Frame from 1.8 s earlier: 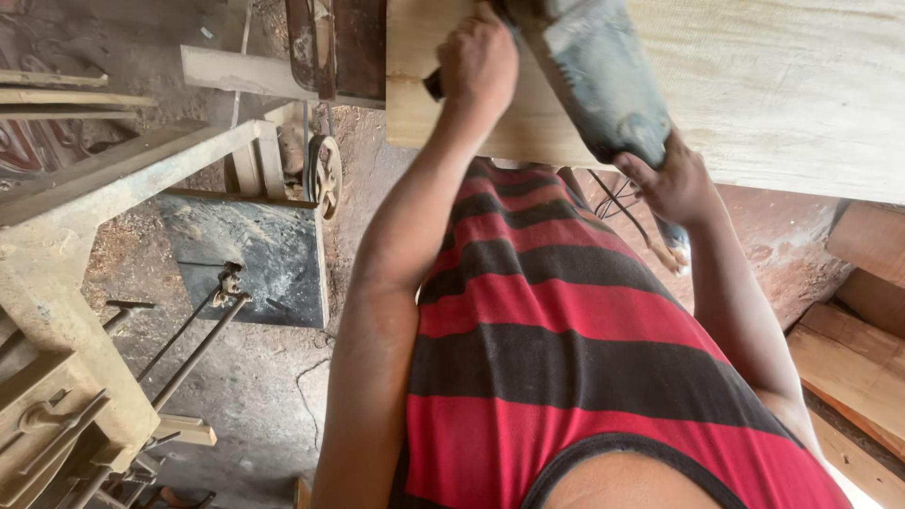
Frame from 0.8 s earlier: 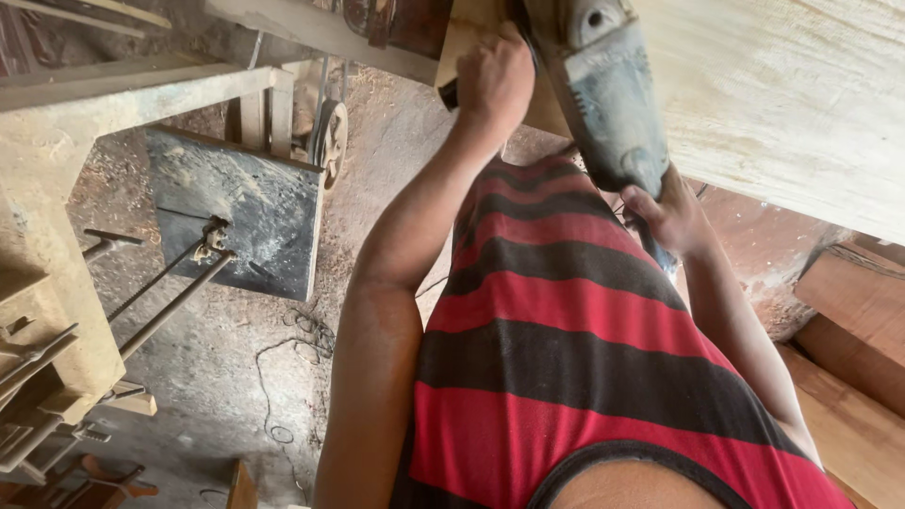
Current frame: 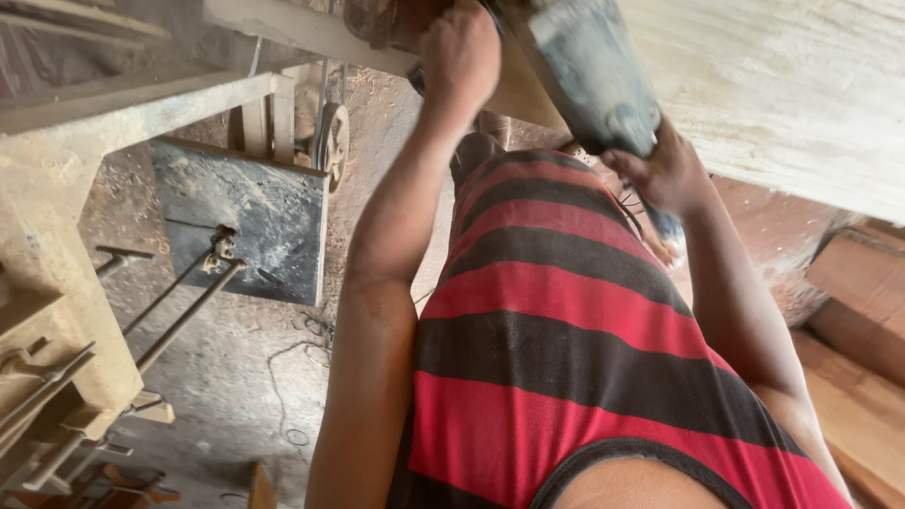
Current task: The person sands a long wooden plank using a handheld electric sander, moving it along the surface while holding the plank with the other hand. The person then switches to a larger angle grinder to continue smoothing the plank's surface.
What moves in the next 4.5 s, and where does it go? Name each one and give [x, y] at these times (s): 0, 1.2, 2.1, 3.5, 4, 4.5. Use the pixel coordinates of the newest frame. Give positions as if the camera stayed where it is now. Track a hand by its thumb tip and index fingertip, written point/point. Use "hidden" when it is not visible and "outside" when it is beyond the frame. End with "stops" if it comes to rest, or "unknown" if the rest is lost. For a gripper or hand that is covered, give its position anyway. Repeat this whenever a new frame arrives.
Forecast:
large grey-blue angle grinder: [591, 78] [807, 166] [612, 132] [685, 130] [732, 145] [619, 87]
long pale wooden plank: [714, 85] [675, 77] [649, 102] stops
left hand: [479, 13]/[477, 29] [441, 56]/[442, 58] [520, 94]/[517, 97] [593, 65]/[586, 69] [664, 67]/[658, 68] [513, 21]/[511, 26]
right hand: [604, 156]/[642, 105] [759, 251]/[759, 242] [633, 217]/[658, 170] [684, 208]/[705, 180] [710, 224]/[713, 220] [617, 168]/[636, 158]

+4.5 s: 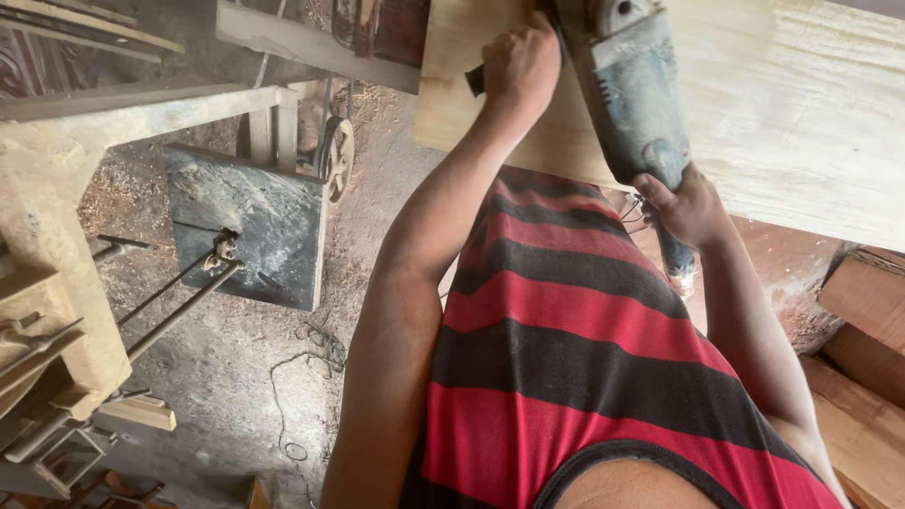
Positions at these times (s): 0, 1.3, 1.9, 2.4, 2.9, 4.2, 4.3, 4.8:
large grey-blue angle grinder: [639, 96] [750, 146] [724, 155] [529, 79] [614, 102] [748, 162] [707, 157] [511, 102]
left hand: [534, 34]/[532, 39] [684, 54]/[674, 55] [667, 63]/[662, 59] [425, 22]/[422, 27] [521, 31]/[516, 28] [679, 72]/[673, 80] [645, 72]/[640, 78] [411, 65]/[413, 79]
right hand: [637, 176]/[657, 167] [734, 215]/[745, 213] [696, 233]/[702, 215] [547, 164]/[584, 114] [631, 178]/[652, 145] [732, 240]/[725, 223] [700, 233]/[698, 216] [531, 173]/[561, 130]

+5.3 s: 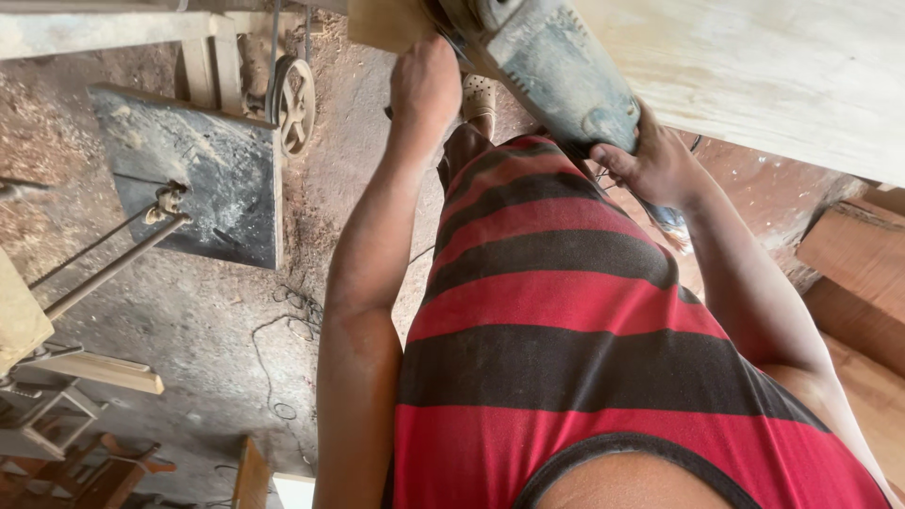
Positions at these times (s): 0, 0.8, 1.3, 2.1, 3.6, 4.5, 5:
large grey-blue angle grinder: [563, 78] [814, 161] [694, 136] [688, 130] [690, 148] [799, 204] [654, 107]
left hand: [440, 50]/[444, 62] [760, 67]/[754, 70] [610, 64]/[603, 68] [594, 81]/[585, 79] [611, 104]/[598, 104] [765, 109]/[759, 108] [561, 53]/[551, 56]
right hand: [591, 153]/[624, 92] [777, 231]/[766, 230] [683, 218]/[695, 195] [686, 222]/[712, 195] [689, 234]/[710, 212] [745, 264]/[735, 279] [656, 198]/[671, 185]

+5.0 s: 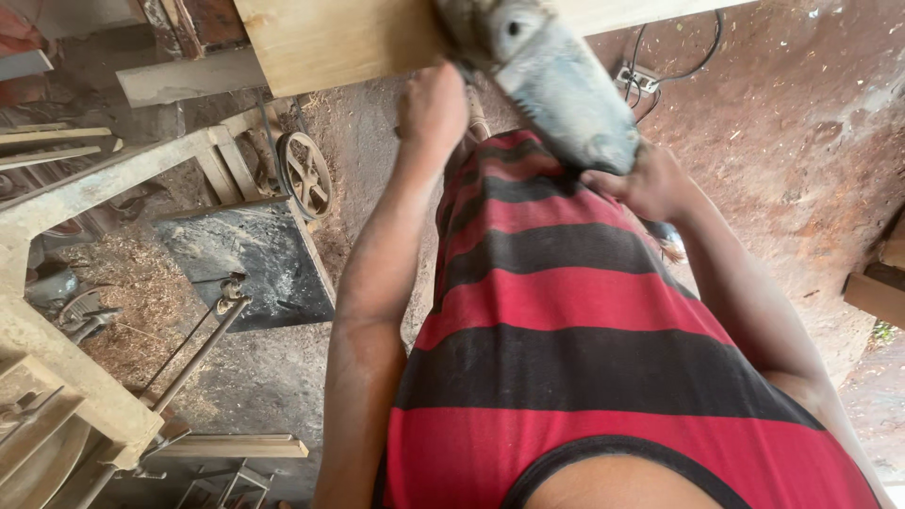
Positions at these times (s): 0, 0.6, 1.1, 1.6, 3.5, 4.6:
large grey-blue angle grinder: [563, 92] [680, 88] [780, 96] [758, 89] [798, 97] [799, 131]
left hand: [456, 77]/[451, 81] [564, 48]/[559, 55] [675, 27]/[668, 30] [671, 13]/outside unknown
right hand: [592, 180]/[617, 158] [677, 177]/[702, 172] [757, 182]/[767, 199] [720, 175]/[717, 192] [765, 172]/[762, 196] [760, 209]/[770, 223]

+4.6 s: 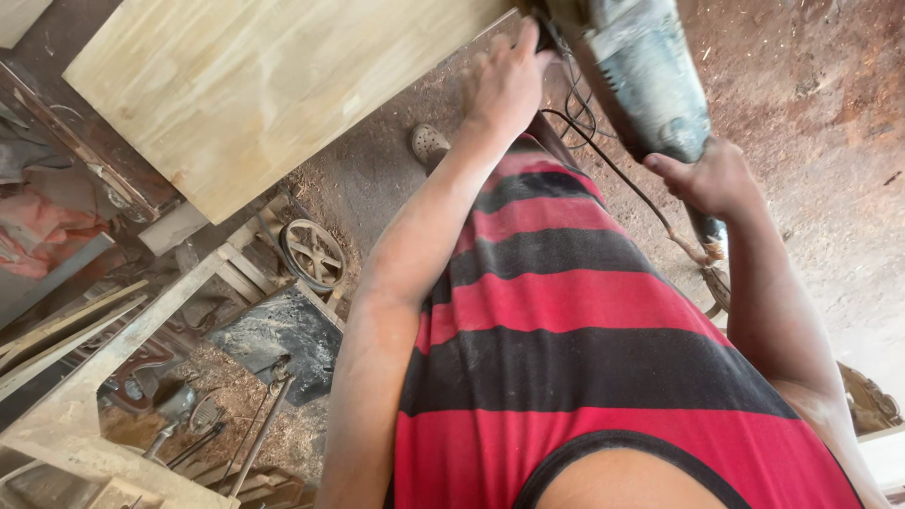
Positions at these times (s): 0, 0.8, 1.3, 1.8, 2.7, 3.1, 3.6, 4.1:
large grey-blue angle grinder: [642, 78] [408, 113] [555, 48] [531, 62] [497, 84] [540, 55] [486, 105] [354, 197]
left hand: [554, 59]/[530, 22] [326, 120]/[315, 118] [420, 46]/[407, 43] [446, 29]/[431, 17] [393, 84]/[381, 87] [443, 49]/[431, 50] [404, 105]/[406, 109] [295, 210]/[301, 212]
right hand: [651, 163]/[677, 170] [454, 177]/[478, 139] [572, 101]/[608, 110] [550, 125]/[577, 145] [528, 138]/[571, 126] [578, 118]/[617, 131] [547, 179]/[567, 183] [411, 241]/[434, 220]

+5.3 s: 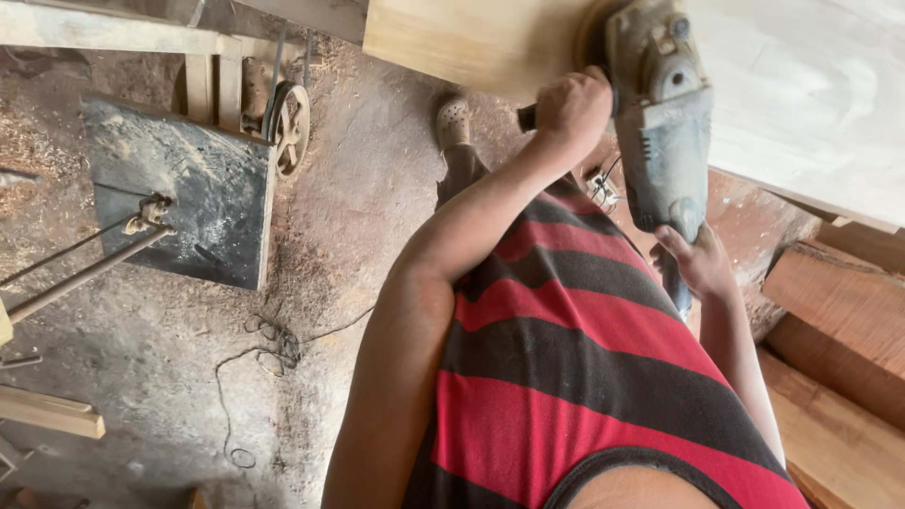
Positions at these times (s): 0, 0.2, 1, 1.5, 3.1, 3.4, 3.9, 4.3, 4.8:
large grey-blue angle grinder: [665, 141] [688, 140] [505, 82] [549, 99] [644, 80] [701, 135] [570, 133] [612, 141] [596, 152]
left hand: [593, 85]/[586, 88] [625, 83]/[621, 68] [420, 52]/[400, 31] [466, 52]/[445, 39] unknown
right hand: [660, 227]/[666, 223] [682, 225]/[686, 203] [536, 166]/[562, 133] [558, 176]/[584, 151] [654, 128]/[660, 138] [695, 206]/[673, 213] [592, 208]/[596, 184] [616, 209]/[626, 202] [610, 241]/[613, 192]

